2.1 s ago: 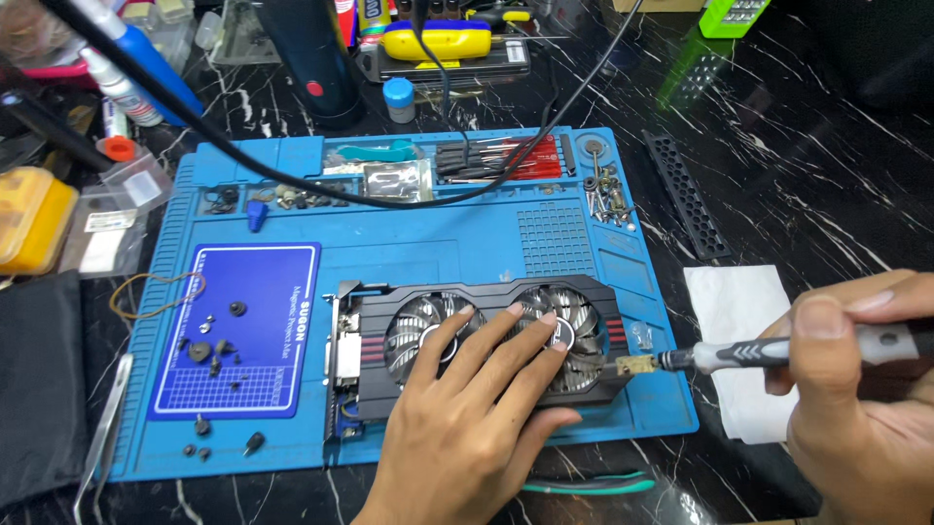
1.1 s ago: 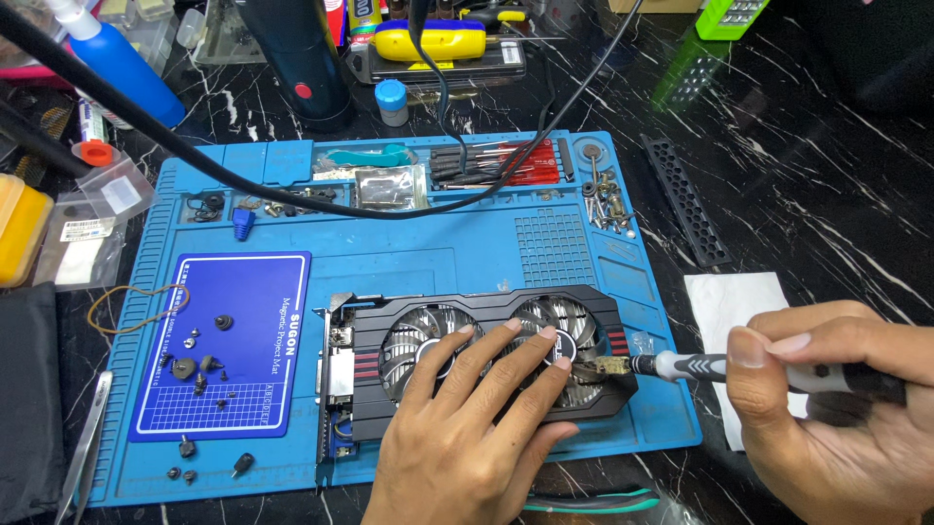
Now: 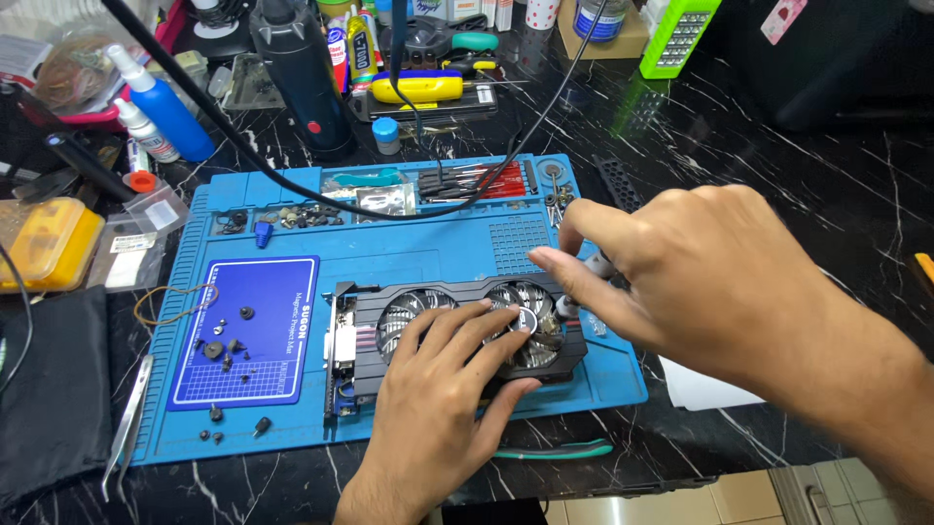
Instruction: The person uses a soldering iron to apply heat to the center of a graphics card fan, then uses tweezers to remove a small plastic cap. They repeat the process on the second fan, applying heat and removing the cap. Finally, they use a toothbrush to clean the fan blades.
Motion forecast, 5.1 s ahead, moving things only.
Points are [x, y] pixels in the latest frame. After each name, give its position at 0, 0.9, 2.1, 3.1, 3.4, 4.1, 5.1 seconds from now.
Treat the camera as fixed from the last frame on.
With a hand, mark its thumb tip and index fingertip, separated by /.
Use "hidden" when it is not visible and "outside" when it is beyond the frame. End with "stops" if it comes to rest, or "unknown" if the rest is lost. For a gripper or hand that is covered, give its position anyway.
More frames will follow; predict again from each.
grey and black precision screwdriver: [595, 271] [586, 280] hidden [609, 266] [574, 251] [594, 276] [587, 283]
left hand: [535, 377]/[525, 331] [579, 310]/[569, 307] [571, 278]/[542, 295] [585, 302]/[606, 291] [590, 292]/[555, 281] [594, 311]/[613, 272] [598, 357]/[557, 263]
right hand: [544, 263]/[600, 245] [554, 306]/[568, 254] [530, 293]/[571, 240] [578, 299]/[586, 233] [562, 279]/[568, 244] [594, 308]/[569, 267] [596, 309]/[562, 261]

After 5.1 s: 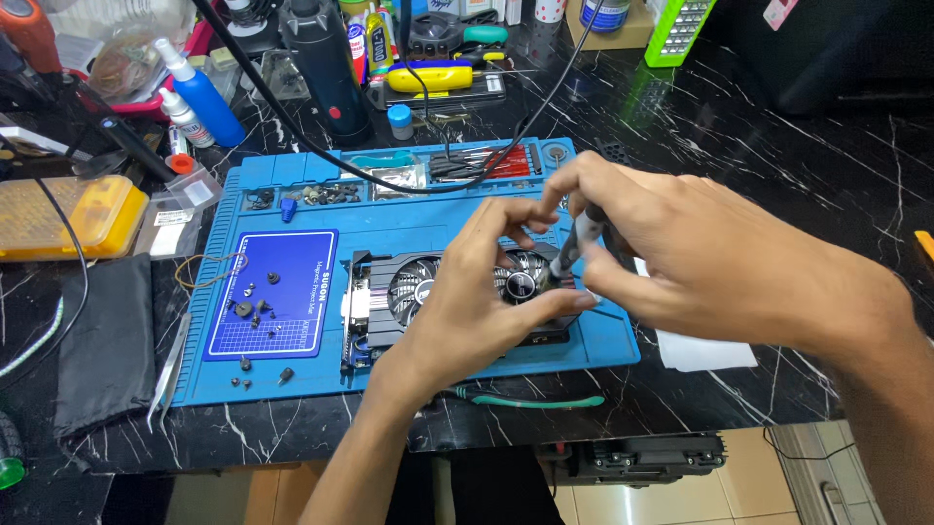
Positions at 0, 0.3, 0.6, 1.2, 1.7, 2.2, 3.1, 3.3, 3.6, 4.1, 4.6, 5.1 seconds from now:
grey and black precision screwdriver: [579, 238] [583, 237] [583, 235] [591, 240] [594, 250] [596, 243] [645, 244] [666, 259] [655, 271] [671, 296] [655, 325] [678, 311]
left hand: [588, 301]/[553, 220] [492, 288]/[509, 263] [540, 347]/[517, 288] [534, 343]/[521, 298] [531, 340]/[522, 294] [530, 339]/[521, 296] [529, 339]/[520, 294] [529, 338]/[522, 295] [529, 339]/[521, 294] [537, 339]/[514, 272] [541, 358]/[520, 291] [528, 340]/[510, 299]
right hand: [587, 259]/[558, 219] [591, 254]/[561, 220] [610, 262]/[562, 212] [620, 286]/[579, 225] [591, 258]/[578, 230] [616, 274]/[583, 217] [636, 256]/[658, 231] [666, 257]/[693, 241] [655, 275]/[680, 257] [682, 292]/[723, 281] [675, 320]/[708, 319] [703, 311]/[738, 306]

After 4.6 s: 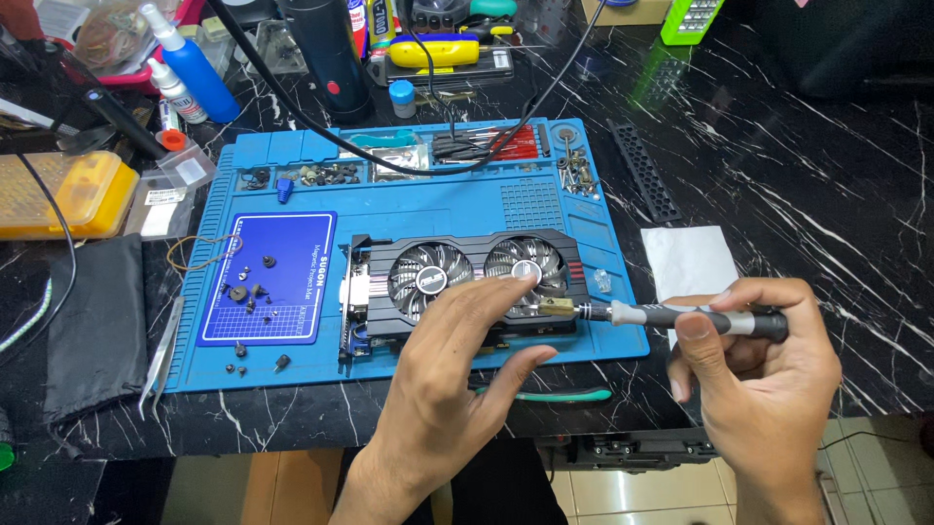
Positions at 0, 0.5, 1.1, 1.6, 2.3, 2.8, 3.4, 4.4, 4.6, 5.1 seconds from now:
grey and black precision screwdriver: [668, 316] [693, 302] [681, 278] [679, 284] [691, 284] [620, 383] [413, 413] [294, 423] [299, 390] [429, 370]
left hand: [549, 350]/[528, 280] [535, 332]/[518, 289] [579, 339]/[544, 295] [573, 333]/[546, 294] [566, 331]/[544, 292] [544, 357]/[570, 322] [403, 458]/[397, 410] [301, 448]/[328, 414] [305, 413]/[320, 376] [421, 395]/[404, 354]
right hand: [690, 313]/[725, 312] [721, 303]/[757, 298] [689, 266]/[737, 244] [685, 275]/[730, 259] [695, 276]/[744, 259] [601, 399]/[646, 393] [606, 436]/[553, 402] [515, 390]/[515, 382] [544, 340]/[545, 342] [558, 340]/[566, 349]

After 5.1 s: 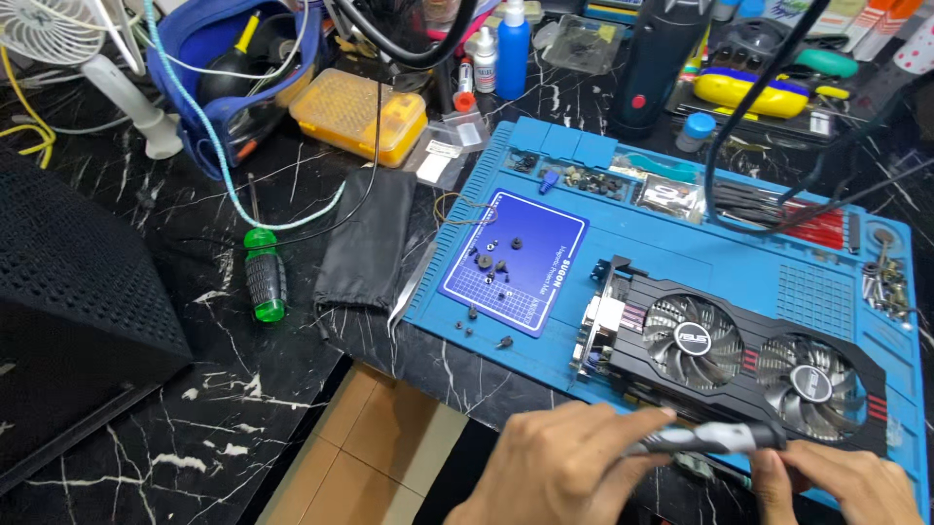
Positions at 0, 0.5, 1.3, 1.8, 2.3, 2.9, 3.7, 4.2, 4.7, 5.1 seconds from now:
grey and black precision screwdriver: [686, 439] [521, 347] [354, 364] [417, 352] [747, 315] [755, 326] [800, 362] [798, 366] [696, 234] [658, 228]
curved metal tweezers: [413, 281] [413, 281] hidden hidden [895, 356] outside outside outside outside outside
left hand: [661, 456]/[663, 408] [523, 373]/[513, 339] [355, 387]/[369, 371] [426, 381]/[436, 384] [701, 345]/[732, 299] [721, 331]/[736, 301] [806, 401]/[801, 380] [797, 397]/[801, 377] [693, 300]/[724, 265] [651, 278]/[678, 245]
right hand: [753, 450]/[754, 462] [633, 453]/[634, 431] [457, 301]/[446, 324] [636, 389]/[647, 372] outside outside outside [924, 432]/outside outside outside

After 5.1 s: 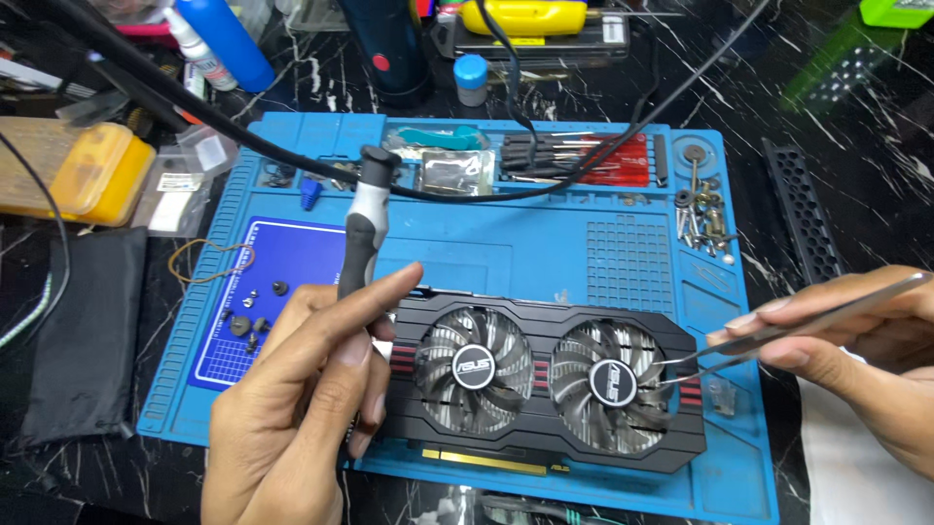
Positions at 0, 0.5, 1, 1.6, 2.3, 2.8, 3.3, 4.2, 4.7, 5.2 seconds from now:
grey and black precision screwdriver: [359, 255] [555, 347] [595, 344] [577, 337] [523, 265] [549, 274] [540, 305] [555, 323] [520, 347] [522, 362]
curved metal tweezers: [795, 325] [778, 326] [756, 361] [795, 351] [793, 336] [788, 320] [777, 321] [790, 399] [831, 374] [793, 500]
left hand: [357, 333]/[407, 263] [578, 420]/[600, 378] [604, 396]/[600, 374] [580, 368]/[589, 363] [529, 349]/[568, 282] [546, 383]/[592, 293] [589, 422]/[588, 291] [659, 378]/[578, 310] [623, 368]/[562, 295] [659, 378]/[606, 359]
right hand: [763, 345]/[765, 322] [751, 333]/[759, 332] [722, 392]/[720, 371] [746, 378]/[750, 352] [757, 357]/[764, 337] [756, 332]/[759, 311] [748, 334]/[749, 314] [693, 424]/[673, 418] [719, 386]/[710, 399] [691, 412]/[700, 394]

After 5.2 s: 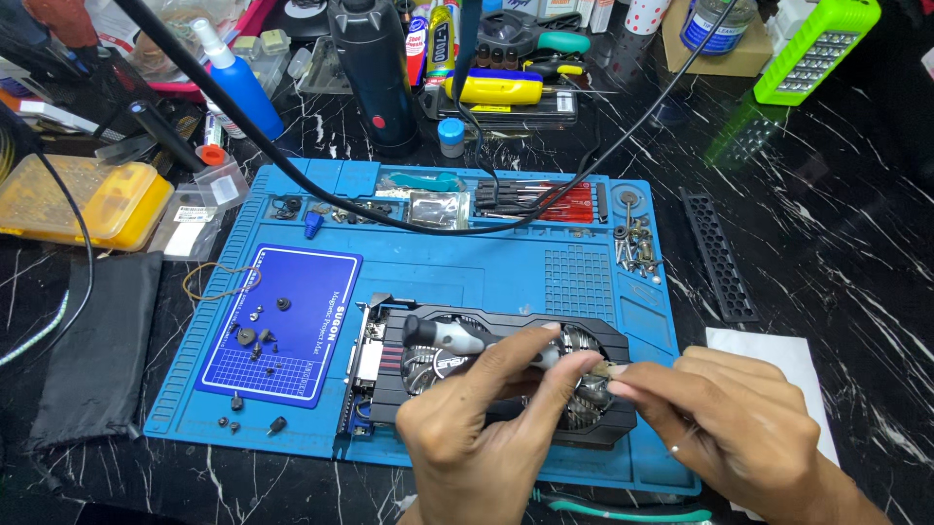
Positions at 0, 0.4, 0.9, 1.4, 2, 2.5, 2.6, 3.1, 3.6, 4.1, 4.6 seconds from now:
grey and black precision screwdriver: [489, 343] [448, 330] [388, 353] [374, 360] [514, 466] [664, 377] [671, 371] [636, 362] [629, 358] [606, 374] [567, 327]
curved metal tweezers: [683, 435] [750, 361] [710, 313] [646, 375] [634, 497] stops
left hand: [590, 353]/[550, 337] [542, 359]/[499, 313] [456, 352]/[434, 334] [419, 422]/[430, 384] [496, 514]/[493, 413] [552, 459]/[508, 340] [546, 450]/[516, 359] [552, 442]/[524, 375] stops
right hand: [621, 388]/[626, 371] [713, 370]/[724, 305] [729, 309]/[726, 301] [670, 378]/[672, 347] [671, 382]/[644, 370] [687, 375]/[686, 348] [699, 368]/[696, 343] [638, 356]/[648, 330] [631, 350]/[636, 330] [570, 368]/[586, 345] [549, 347]/[536, 286]

